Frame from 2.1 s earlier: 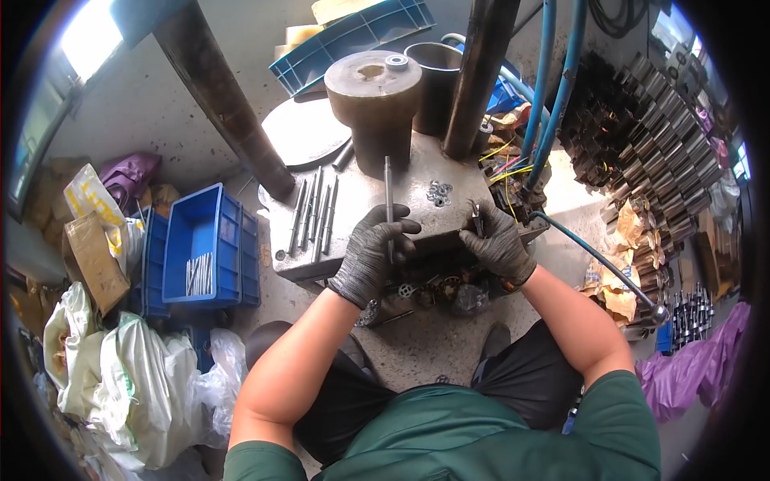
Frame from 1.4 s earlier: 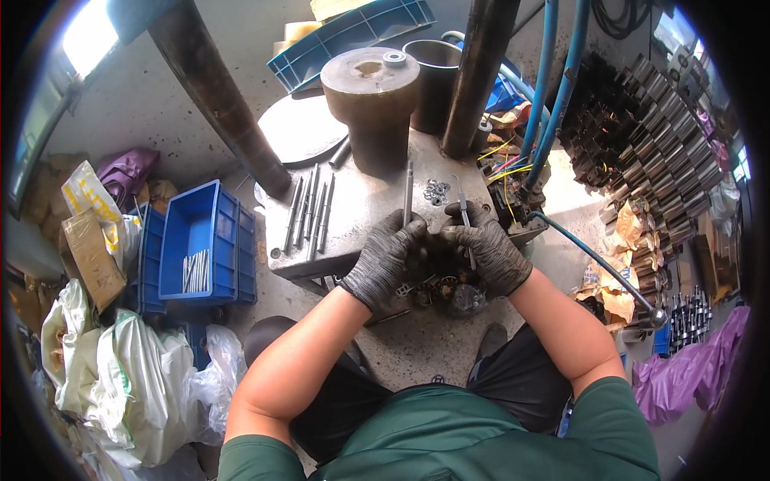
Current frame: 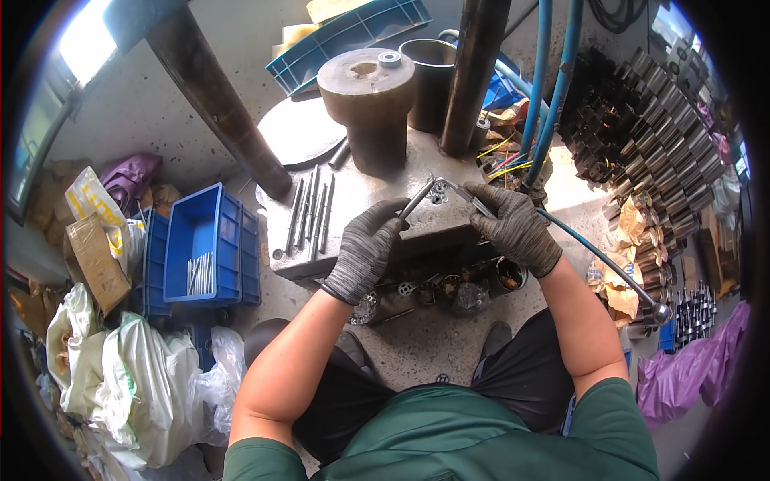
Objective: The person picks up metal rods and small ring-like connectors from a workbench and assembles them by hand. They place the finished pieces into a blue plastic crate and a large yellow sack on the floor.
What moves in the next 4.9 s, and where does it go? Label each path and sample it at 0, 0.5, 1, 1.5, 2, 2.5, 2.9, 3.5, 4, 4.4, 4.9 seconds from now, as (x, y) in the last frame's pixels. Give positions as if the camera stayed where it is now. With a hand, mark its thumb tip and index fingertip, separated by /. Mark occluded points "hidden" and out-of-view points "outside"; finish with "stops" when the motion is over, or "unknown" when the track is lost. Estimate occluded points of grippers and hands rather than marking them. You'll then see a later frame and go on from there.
metal circlip pliers: (472, 201) (472, 214) (460, 237) (455, 240) (478, 204) (472, 192) (479, 188) (488, 188) (501, 178) (516, 161) (511, 170)
steel rod: (410, 206) (414, 215) (423, 229) (415, 233) (363, 208) hidden hidden hidden hidden hidden hidden
small bunch of steel rods: (309, 212) (309, 212) (309, 212) (309, 212) (309, 212) (313, 203) (322, 218) (314, 254) (281, 199) (312, 204) (221, 226)
left hand: (399, 222)/(407, 206) (401, 230)/(402, 211) (417, 229)/(422, 230) (407, 226)/(424, 229) (360, 223)/(363, 195) (327, 225)/(310, 197) (333, 241)/(322, 196) (335, 264)/(334, 246) (300, 189)/(294, 191) (328, 194)/(323, 190) (222, 200)/(226, 206)
right hand: (477, 214)/(469, 188) (483, 234)/(468, 207) (474, 256)/(455, 226) (466, 257)/(446, 226) (478, 232)/(464, 210) (477, 216)/(465, 197) (488, 208)/(475, 192) (497, 214)/(484, 188) (506, 200)/(499, 185) (504, 167)/(502, 161) (495, 181)/(497, 170)

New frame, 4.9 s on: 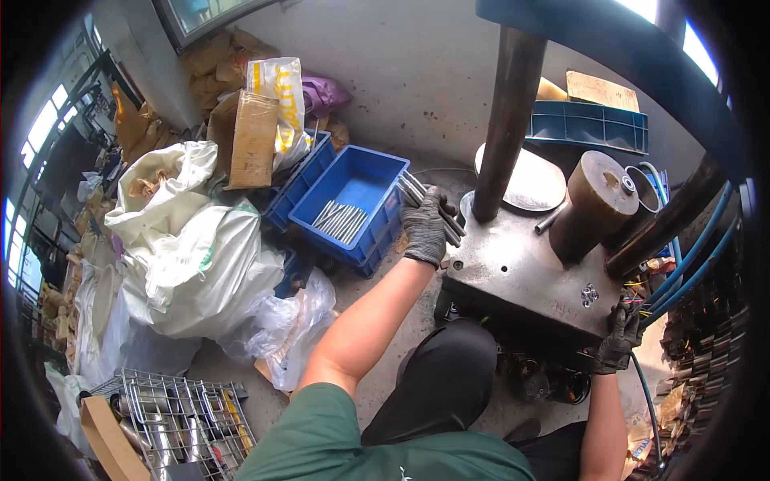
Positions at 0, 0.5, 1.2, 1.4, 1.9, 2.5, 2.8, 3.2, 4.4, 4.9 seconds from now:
metal circlip pliers: (630, 308) (633, 330) (622, 321) (619, 319) (610, 312) (609, 304) stops
small bunch of steel rods: (430, 208) (347, 192) (346, 227) stops
left hand: (435, 186)/(434, 192) (356, 196)/(349, 186) (358, 241)/(352, 238) (351, 244)/(351, 242) (355, 216)/(352, 210) (482, 241)/(488, 227) (487, 261)/(492, 248) (463, 218)/(466, 208) (451, 215)/(455, 206) (453, 217)/(458, 208)
right hand: (621, 311)/(626, 304) (630, 327)/(637, 315) (625, 321)/(632, 308) (625, 326)/(636, 311) (600, 318)/(622, 300) (612, 318)/(619, 305) (614, 423)/(624, 414) (572, 469)/(577, 467) (584, 453)/(572, 473) (590, 459)/(574, 475)

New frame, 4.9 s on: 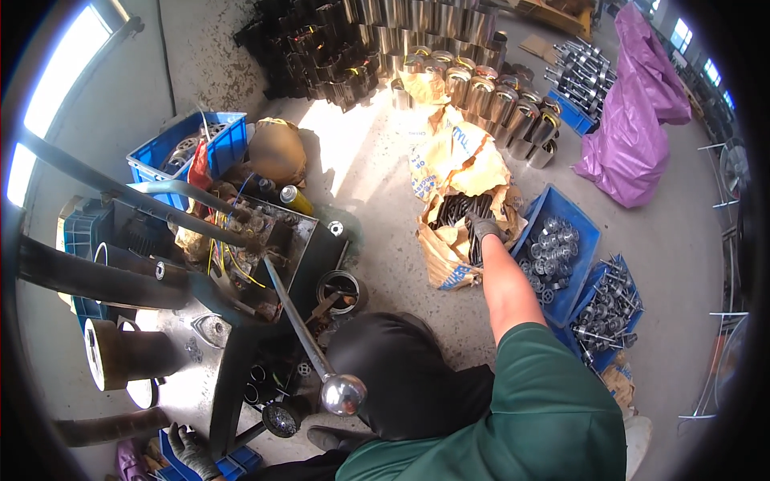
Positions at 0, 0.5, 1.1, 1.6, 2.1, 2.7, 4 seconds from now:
large bunch of steel rods: (474, 240) (479, 244) (489, 242) (497, 259) (427, 407) (138, 402) (186, 391)
left hand: (179, 429)/(173, 423) (179, 430)/(173, 422) (184, 427)/(179, 419) (178, 433)/(171, 423) (248, 419)/(244, 401) (143, 410)/(116, 388) (179, 379)/(171, 370)
right hand: (471, 207)/(493, 219) (472, 218)/(487, 223) (490, 238)/(490, 235) (491, 260)/(490, 265) (444, 451)/(414, 393) (167, 399)/(152, 381) (172, 383)/(176, 381)

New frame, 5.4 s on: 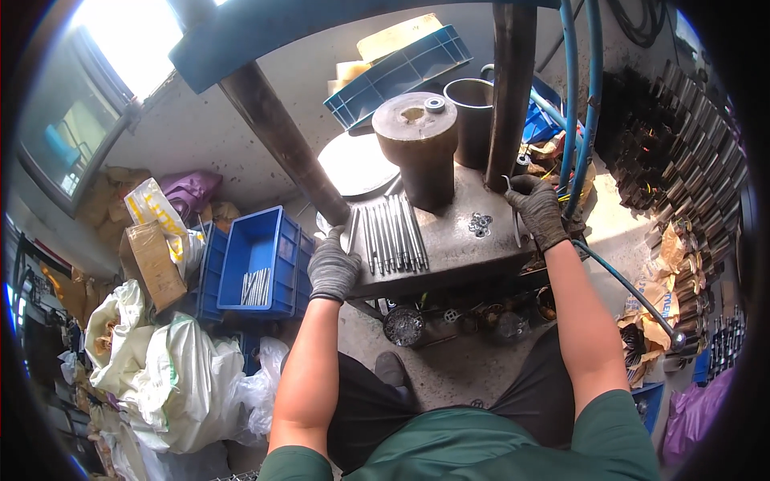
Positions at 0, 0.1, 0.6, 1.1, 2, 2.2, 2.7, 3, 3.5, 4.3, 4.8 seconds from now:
metal circlip pliers: (517, 214) (531, 211) (530, 221) (498, 251) (504, 244) (501, 247) (477, 248) (473, 252) (470, 253) (472, 251) (506, 232)
steel rod: (351, 239) (343, 237) (348, 225) (350, 217) (453, 236) (453, 238) (417, 233) (417, 234) (415, 234) (417, 234) (450, 240)
left hand: (352, 254)/(339, 231) (339, 248)/(327, 222) (356, 230)/(350, 224) (356, 223)/(363, 217) (475, 252)/(472, 247) (479, 253)/(473, 252) (438, 241)/(434, 241) (437, 244)/(431, 243) (436, 240)/(433, 241) (437, 242)/(434, 242) (438, 259)/(443, 252)
right hand: (507, 194)/(508, 185) (529, 184)/(529, 176) (521, 241)/(521, 229) (499, 269)/(495, 250) (484, 251)/(481, 225) (481, 255)/(481, 229) (501, 265)/(484, 234) (495, 270)/(478, 239) (495, 269)/(476, 238) (494, 266)/(477, 236) (512, 246)/(506, 220)

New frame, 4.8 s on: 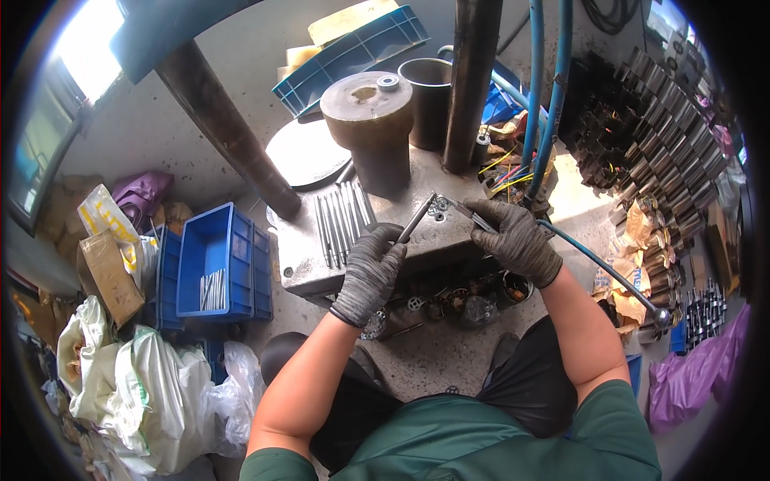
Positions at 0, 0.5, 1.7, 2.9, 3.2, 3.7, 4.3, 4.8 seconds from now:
metal circlip pliers: (470, 215) (458, 261) (461, 252) (483, 220) (471, 227) (446, 238) (450, 238) (478, 225)
steel rod: (410, 226) (434, 245) (411, 225) (406, 226) (422, 229) (376, 220) (391, 218) (414, 232)
left hand: (399, 247)/(404, 239) (418, 255)/(428, 246) (388, 230)/(412, 216) (422, 246)/(424, 237) (440, 242)/(440, 244) (401, 233)/(403, 233) (406, 229)/(410, 223) (407, 244)/(411, 225)
right hand: (478, 229)/(470, 202) (472, 278)/(452, 249) (465, 283)/(447, 258) (456, 241)/(460, 228) (447, 240)/(447, 221) (474, 254)/(449, 222) (473, 248)/(454, 221) (482, 239)/(473, 215)

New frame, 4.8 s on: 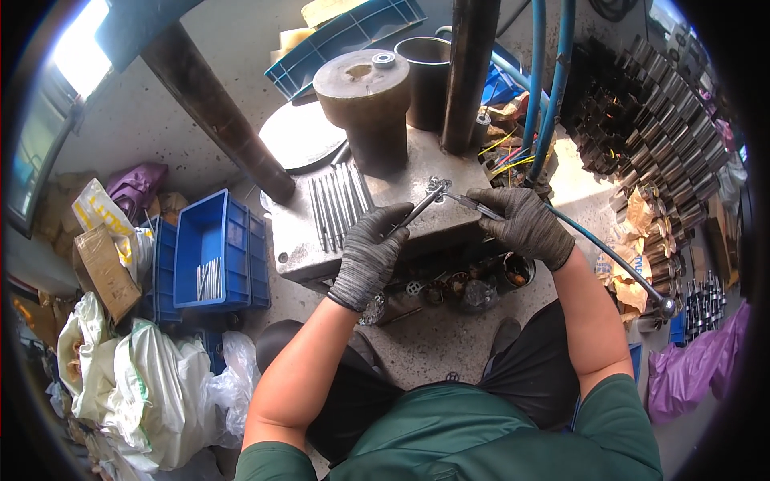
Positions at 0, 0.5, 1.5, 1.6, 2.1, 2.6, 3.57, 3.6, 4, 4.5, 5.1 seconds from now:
metal circlip pliers: (479, 207) (459, 237) (474, 200) (482, 195) (476, 184) (462, 187) (459, 214) (459, 215) (464, 215) (485, 189) (480, 192)
steel rod: (413, 214) (428, 227) (314, 214) (295, 219) (291, 215) hidden hidden hidden (286, 229) stops
steel rod: hidden hidden hidden (318, 215) (318, 215) (308, 210) (296, 198) (302, 198) (304, 187) (432, 187) (450, 190)
left hand: (406, 227)/(410, 207) (421, 230)/(427, 227) (322, 219)/(318, 202) (302, 226)/(298, 201) (315, 221)/(304, 206) (312, 222)/(304, 201) (308, 201)/(303, 192) (311, 202)/(306, 193) (316, 189)/(325, 186) (447, 205)/(442, 196) (445, 206)/(446, 197)
right hand: (483, 222)/(473, 197) (476, 255)/(459, 227) (470, 226)/(466, 208) (474, 218)/(474, 203) (473, 200)/(474, 184) (469, 199)/(465, 178) (463, 224)/(460, 200) (463, 225)/(460, 201) (467, 220)/(471, 213) (463, 198)/(470, 189) (463, 208)/(464, 199)

